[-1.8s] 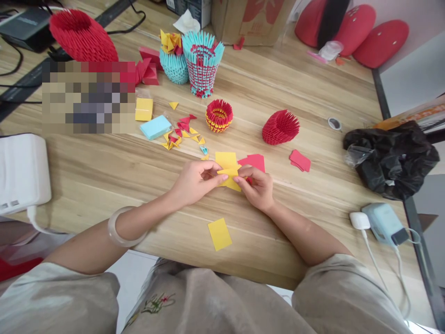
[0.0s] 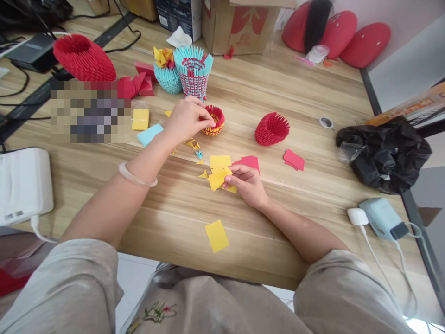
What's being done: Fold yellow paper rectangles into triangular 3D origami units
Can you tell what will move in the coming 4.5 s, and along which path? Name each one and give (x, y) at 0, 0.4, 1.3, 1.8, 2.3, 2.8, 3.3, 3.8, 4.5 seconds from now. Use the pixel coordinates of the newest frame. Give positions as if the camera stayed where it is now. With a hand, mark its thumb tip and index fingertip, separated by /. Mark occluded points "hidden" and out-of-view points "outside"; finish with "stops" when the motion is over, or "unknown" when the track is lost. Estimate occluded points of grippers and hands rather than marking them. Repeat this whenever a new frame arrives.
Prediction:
yellow origami paper: (219, 178) (219, 178) (223, 178) (224, 177) (225, 176) (225, 179) (226, 179) (230, 172) (232, 168)
left hand: (216, 125)/(213, 124) (219, 126)/(214, 124) (225, 178)/(225, 183) (225, 174)/(225, 169) (228, 177)/(228, 172) (226, 177)/(229, 170) (226, 177)/(231, 174) stops
right hand: (227, 178)/(226, 174) (226, 178)/(226, 173) (227, 175)/(227, 172) (226, 177)/(229, 176) (230, 172)/(229, 175) (229, 173)/(230, 176) (233, 170)/(232, 181) (234, 169)/(237, 180) (229, 173)/(232, 182)

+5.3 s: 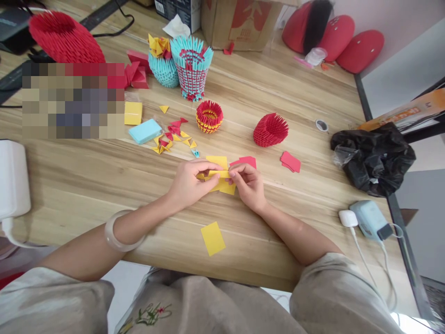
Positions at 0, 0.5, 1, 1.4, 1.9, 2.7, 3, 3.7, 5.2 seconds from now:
left hand: (220, 174)/(223, 170) (221, 173)/(223, 175) (222, 180)/(224, 176) (223, 178)/(225, 177) (223, 177)/(225, 179) (223, 178)/(227, 180) (225, 179)/(223, 184) (229, 178)/(226, 171) (222, 177)/(222, 179)
right hand: (231, 172)/(231, 176) (227, 178)/(225, 174) (229, 174)/(227, 172) (228, 174)/(226, 172) (227, 177)/(227, 174) (229, 177)/(231, 176) (229, 177)/(230, 177) (221, 186)/(223, 172) (229, 185)/(220, 182)

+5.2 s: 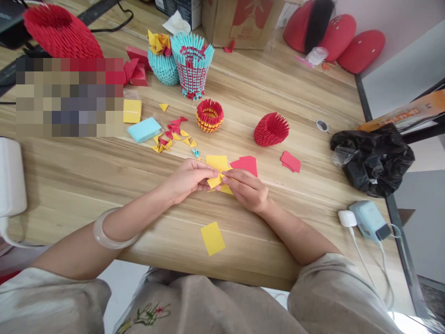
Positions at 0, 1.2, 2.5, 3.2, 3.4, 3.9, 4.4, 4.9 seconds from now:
yellow origami paper: (216, 180) (219, 179) (222, 177) (227, 173) (227, 174) (227, 174) (224, 172) (224, 175)
left hand: (223, 177)/(222, 179) (222, 178)/(223, 182) (223, 175)/(219, 179) (225, 176)/(227, 172) (225, 178)/(229, 172) (225, 179)/(223, 177) (216, 179)/(212, 188) (217, 179)/(217, 186)
right hand: (229, 185)/(220, 181) (225, 179)/(221, 181) (231, 184)/(222, 183) (229, 177)/(231, 178) (230, 176)/(231, 177) (231, 177)/(234, 177) (233, 172)/(227, 184) (226, 177)/(228, 178)

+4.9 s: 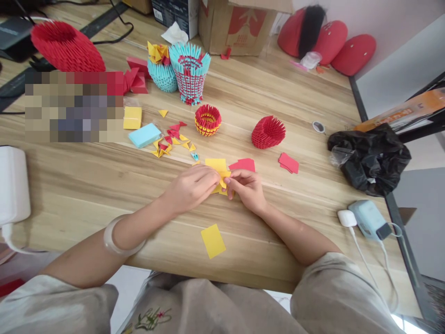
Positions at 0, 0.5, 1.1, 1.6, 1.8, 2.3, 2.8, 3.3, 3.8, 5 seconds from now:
left hand: (216, 181)/(216, 188) (220, 178)/(222, 181) (221, 178)/(226, 178) (220, 180)/(226, 181) (222, 182)/(228, 183) (221, 182)/(226, 182) (220, 178)/(224, 178) (219, 174)/(223, 168) (221, 175)/(224, 170) (219, 177)/(224, 180)

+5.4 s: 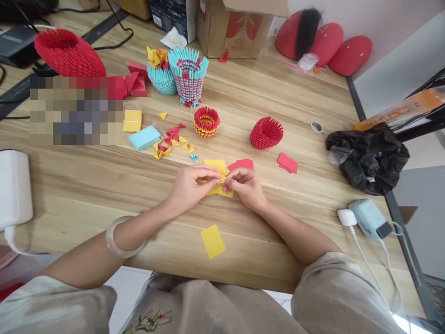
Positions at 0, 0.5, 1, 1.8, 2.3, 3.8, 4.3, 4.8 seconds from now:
yellow origami paper: (222, 179) (221, 179) (218, 180) (219, 180) (220, 186) (221, 188) (221, 183) (224, 177)
left hand: (220, 180)/(223, 179) (223, 181)/(221, 176) (222, 183)/(220, 175) (220, 182)/(224, 180) (222, 183)/(214, 176) (223, 189)/(220, 186) (219, 184)/(218, 184) (221, 179)/(220, 178)

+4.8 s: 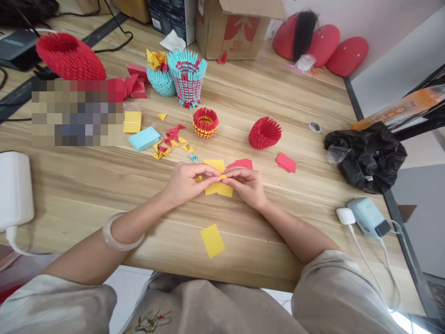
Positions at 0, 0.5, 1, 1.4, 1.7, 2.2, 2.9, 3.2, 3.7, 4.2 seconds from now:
yellow origami paper: (222, 176) (209, 161) (188, 146) (189, 153) stops
yellow origami paper: (212, 240) (212, 240) (200, 232) (198, 233) (218, 173) (217, 177) (215, 187) (216, 185) (222, 176) (220, 179)
left hand: (220, 178)/(219, 178) (209, 163)/(213, 157) (186, 147)/(188, 144) (189, 153)/(192, 153) (197, 155)/(199, 153) (215, 174)/(215, 171) (214, 180)/(219, 184) (223, 181)/(218, 181) (221, 180)/(223, 174) (220, 179)/(224, 175)
right hand: (223, 182)/(224, 179) (223, 191)/(217, 188) (212, 233)/(203, 222) (207, 237)/(198, 232) (226, 178)/(221, 181) (224, 182)/(223, 174) (220, 189)/(220, 183) (219, 190)/(221, 183) (224, 178)/(225, 179) (226, 178)/(225, 178)

